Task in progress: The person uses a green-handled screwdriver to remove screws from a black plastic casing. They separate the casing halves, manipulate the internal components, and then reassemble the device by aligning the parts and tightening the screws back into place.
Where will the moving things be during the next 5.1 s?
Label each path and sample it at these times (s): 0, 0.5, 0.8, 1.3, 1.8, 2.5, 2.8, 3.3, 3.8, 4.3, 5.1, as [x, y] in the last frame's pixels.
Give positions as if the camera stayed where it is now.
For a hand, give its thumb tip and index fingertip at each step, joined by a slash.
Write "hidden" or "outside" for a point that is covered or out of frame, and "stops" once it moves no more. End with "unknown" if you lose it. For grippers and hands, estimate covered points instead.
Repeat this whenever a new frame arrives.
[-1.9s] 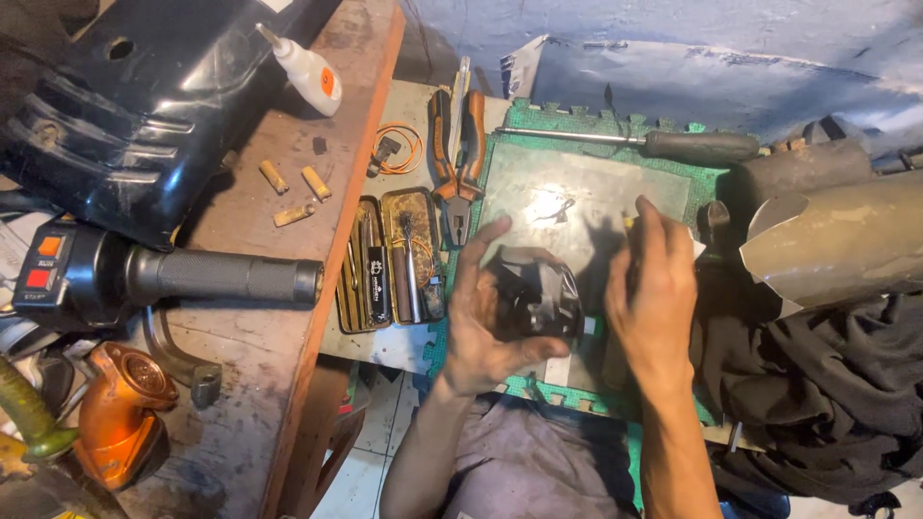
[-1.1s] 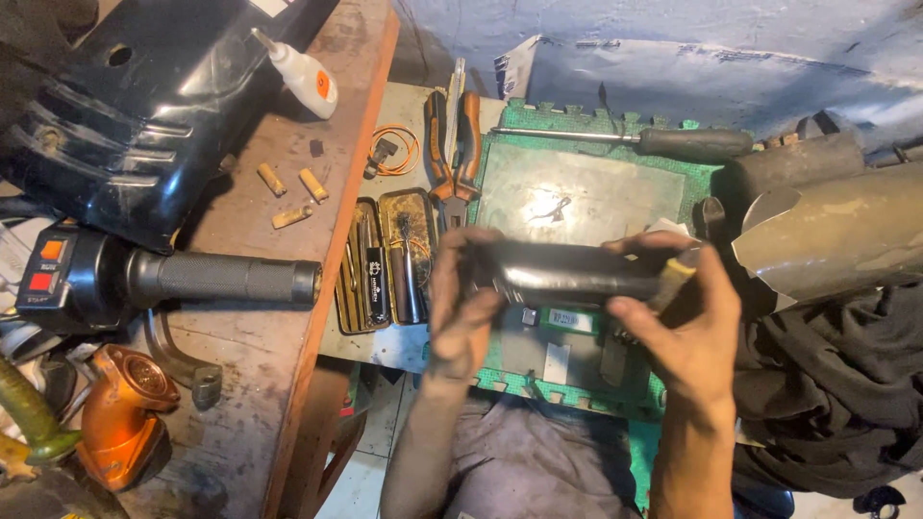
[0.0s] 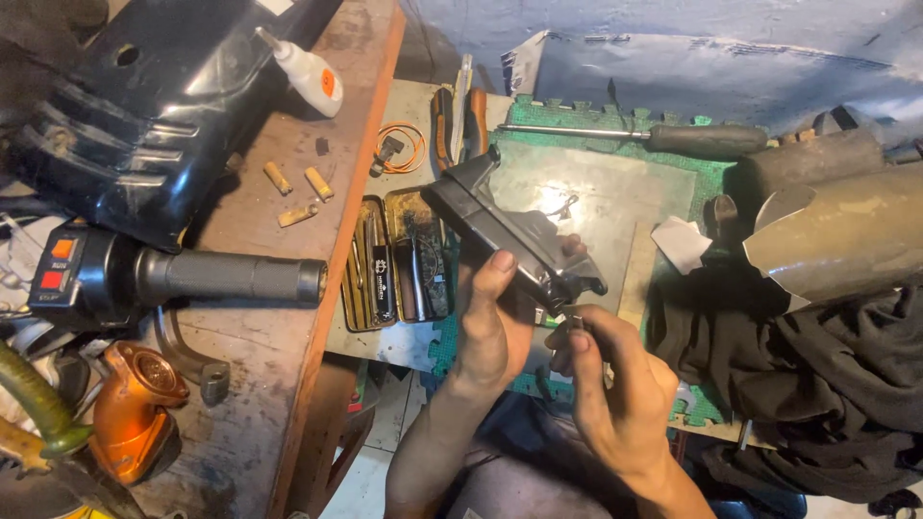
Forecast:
black plastic casing: [512, 238] [563, 265] [567, 246] [536, 253] [511, 254] [505, 260] [504, 262] [501, 264] [499, 264] [497, 263] [474, 329]
yellow and black utility knife: [580, 339] [636, 331] [639, 324] [634, 340] [606, 333] [578, 350] [579, 351] [575, 354] [570, 353] [578, 351] [608, 371]
left hand: [503, 258]/[536, 218] [507, 237]/[569, 247] [524, 250]/[548, 224] [526, 264]/[518, 207] [512, 257]/[467, 165] [524, 274]/[450, 175] [514, 271]/[448, 168] [511, 277]/[446, 172] [505, 271]/[441, 182] [480, 261]/[455, 183] [482, 370]/[457, 289]
right hand: [576, 333]/[577, 313] [561, 356]/[602, 279] [595, 315]/[613, 257] [583, 324]/[594, 287] [608, 332]/[596, 296] [580, 333]/[579, 317] [587, 343]/[582, 316] [577, 340]/[576, 320] [580, 359]/[574, 314] [581, 348]/[588, 318] [583, 356]/[577, 353]

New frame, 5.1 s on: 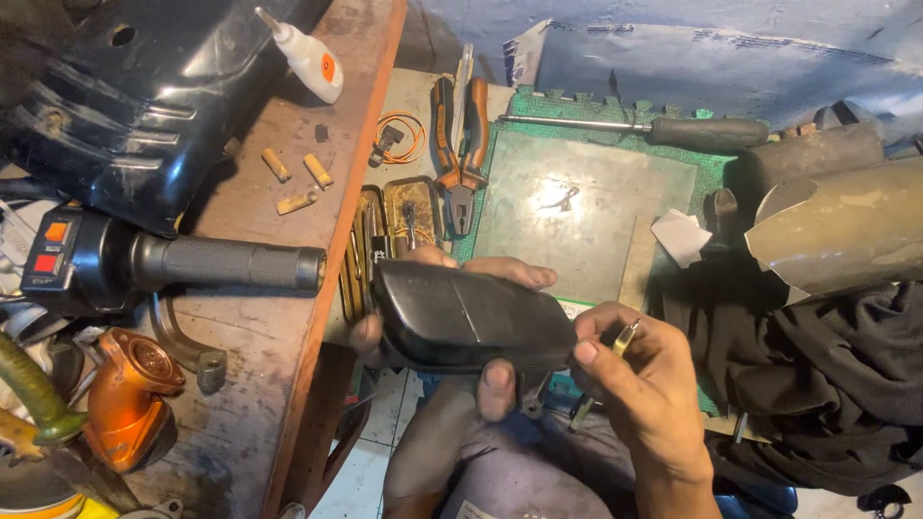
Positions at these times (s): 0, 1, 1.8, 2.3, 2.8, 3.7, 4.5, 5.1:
black plastic casing: [473, 320] [549, 267] [588, 274] [559, 312] [546, 296] [548, 340] [551, 341] [549, 349]
yellow and black utility knife: [609, 363] [633, 340] [674, 349] [674, 340] [632, 336] [620, 343] [616, 329] [611, 321]
left hand: [481, 361]/[457, 280] [520, 237]/[527, 188] [549, 302]/[548, 298] [570, 342]/[555, 245] [578, 344]/[537, 211] [581, 369]/[568, 331] [594, 355]/[575, 308] [612, 385]/[573, 307]
right hand: [583, 348]/[577, 346] [580, 322]/[595, 284] [623, 312]/[637, 255] [600, 322]/[593, 280] [628, 324]/[620, 313] [622, 338]/[609, 310] [617, 334]/[606, 292] [615, 327]/[602, 301]

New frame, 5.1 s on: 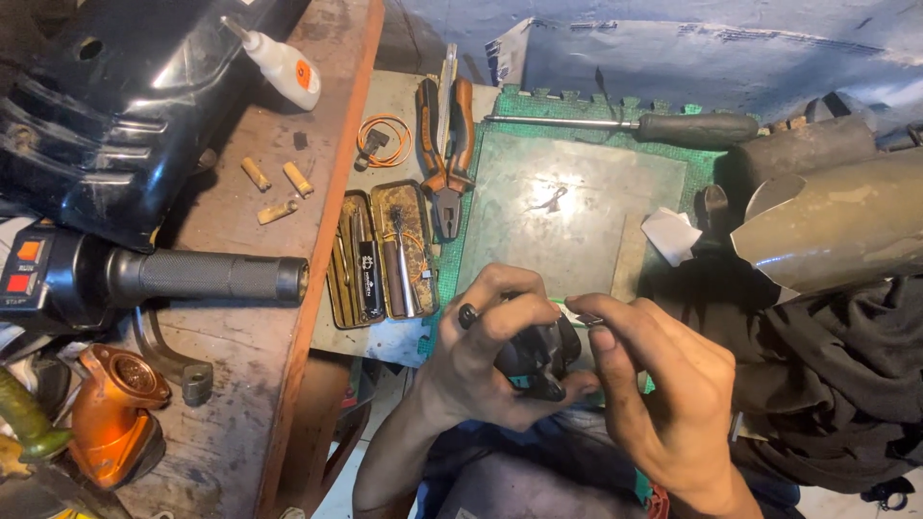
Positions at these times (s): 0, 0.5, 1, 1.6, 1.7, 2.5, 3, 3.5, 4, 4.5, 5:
black plastic casing: [531, 350] [533, 349] [533, 345] [530, 339] [531, 339] [535, 331] [532, 331] [528, 330] [522, 322] [516, 316] [511, 315]
yellow and black utility knife: [591, 320] [602, 339] [631, 352] [617, 358] [617, 359] [647, 352] [639, 352] [633, 356] [630, 359] [584, 342] [565, 329]
left hand: [596, 384]/[552, 307] [592, 383]/[558, 309] [586, 385]/[561, 303] [588, 371]/[559, 291] [581, 372]/[563, 295] [565, 356]/[559, 287] [570, 351]/[562, 289] [586, 366]/[556, 290] [568, 375]/[546, 283] [559, 364]/[529, 268] [541, 358]/[498, 270]
right hand: [596, 326]/[582, 300] [592, 333]/[584, 297] [592, 348]/[584, 295] [588, 345]/[581, 290] [587, 351]/[578, 292] [588, 341]/[579, 287] [587, 339]/[579, 290] [588, 350]/[577, 298] [585, 346]/[578, 295] [577, 347]/[569, 294] [562, 341]/[556, 283]

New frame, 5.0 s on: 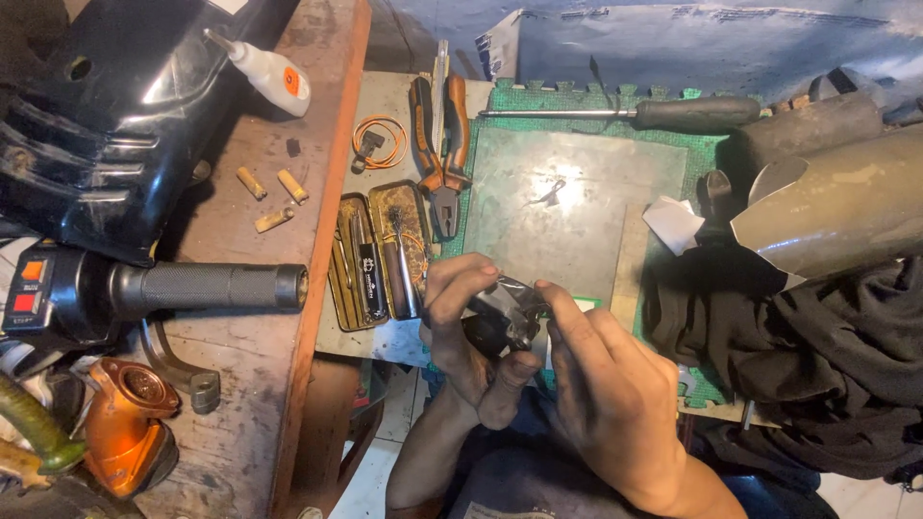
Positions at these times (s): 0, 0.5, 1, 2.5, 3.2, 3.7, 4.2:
black plastic casing: [502, 317] [501, 313] [501, 304] [507, 303] [520, 295] [527, 307] [536, 328]
yellow and black utility knife: [560, 329] [559, 341] [559, 337] [638, 368] [613, 337] [632, 334] [647, 327]
left hand: [533, 360]/[489, 271] [507, 351]/[470, 269] [498, 327]/[467, 255] [511, 338]/[483, 260] [509, 289]/[482, 222] [588, 349]/[543, 261] [589, 380]/[547, 281]
right hand: [558, 341]/[549, 282] [557, 342]/[543, 276] [555, 342]/[542, 267] [610, 336]/[610, 325] [559, 325]/[571, 281] [583, 312]/[584, 287] [601, 310]/[595, 295]

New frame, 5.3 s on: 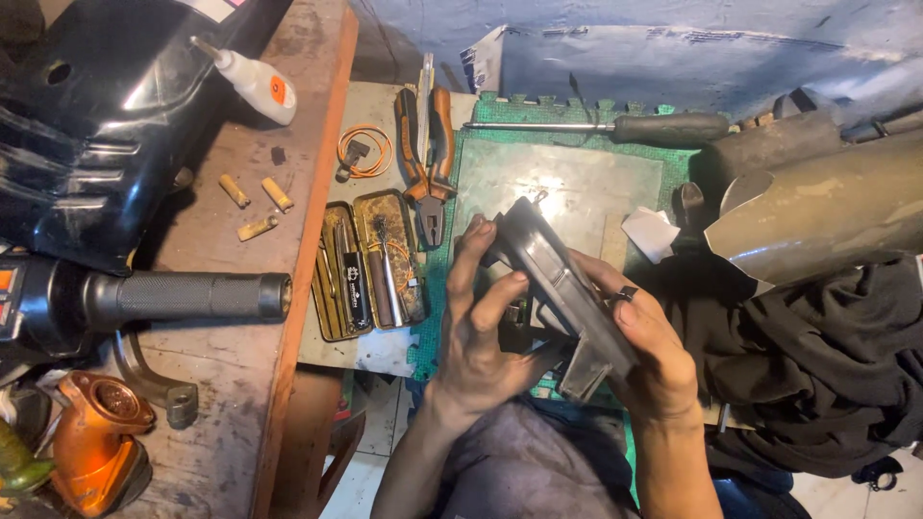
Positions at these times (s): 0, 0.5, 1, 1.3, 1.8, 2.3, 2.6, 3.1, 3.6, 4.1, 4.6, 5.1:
black plastic casing: [562, 300] [498, 322] [493, 289] [504, 295] [505, 284] [509, 267] [521, 276] [540, 278] [512, 285] [488, 293] [495, 322] [476, 314]
yellow and black utility knife: [623, 300] [587, 343] [591, 331] [582, 322] [607, 319] [628, 312] [631, 306] [628, 321] [597, 313] [618, 317] [580, 327] [600, 299]
left hand: [572, 334]/[520, 279] [562, 369]/[488, 279] [540, 319]/[476, 236] [559, 340]/[495, 261] [471, 310]/[466, 193] [478, 291]/[475, 209] [479, 286]/[492, 243] [492, 274]/[531, 251] [535, 309]/[465, 212] [531, 325]/[452, 221] [548, 347]/[458, 275] [527, 340]/[448, 279]
right hand: [629, 310]/[566, 256] [620, 323]/[543, 291] [601, 317]/[572, 307] [589, 320]/[577, 303] [551, 363]/[588, 270] [559, 342]/[620, 257] [563, 346]/[623, 253] [547, 331]/[598, 274] [598, 313]/[567, 279] [572, 319]/[565, 269] [594, 317]/[584, 292] [591, 311]/[591, 247]

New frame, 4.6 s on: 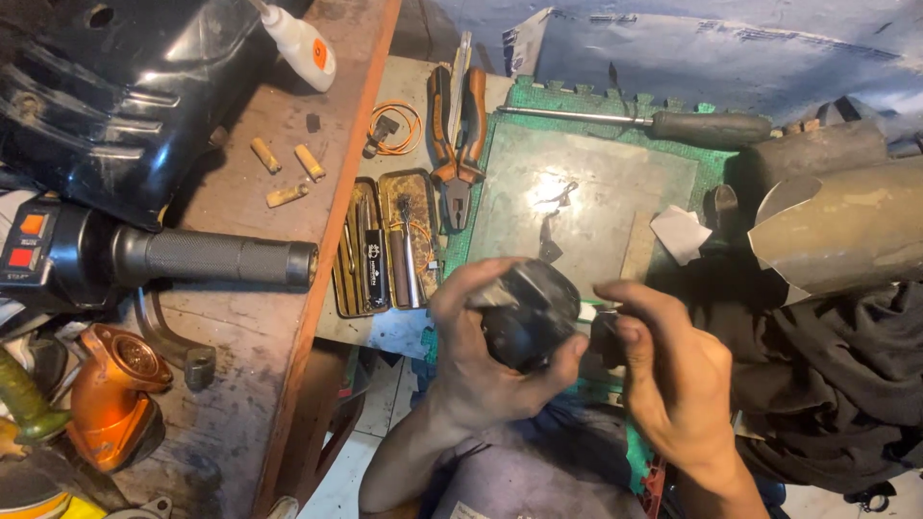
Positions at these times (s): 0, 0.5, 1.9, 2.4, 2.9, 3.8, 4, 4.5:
black plastic casing: [525, 313] [503, 304] [508, 315] [510, 323] [515, 339] [530, 258] [531, 272] [528, 273]
yellow and black utility knife: [609, 324] [629, 297] [622, 343] [609, 347] [645, 355] [673, 287] [669, 287] [701, 274]
left hand: [576, 343]/[493, 262] [553, 334]/[477, 265] [569, 362]/[567, 362] [529, 395]/[554, 334] [508, 403]/[548, 334] [567, 327]/[523, 319] [535, 349]/[484, 293] [473, 329]/[443, 228]
right hand: [624, 316]/[615, 290] [620, 309]/[624, 244] [622, 338]/[623, 325] [608, 356]/[599, 328] [599, 365]/[586, 334] [681, 318]/[714, 308] [699, 313]/[722, 291] [669, 268]/[686, 252]

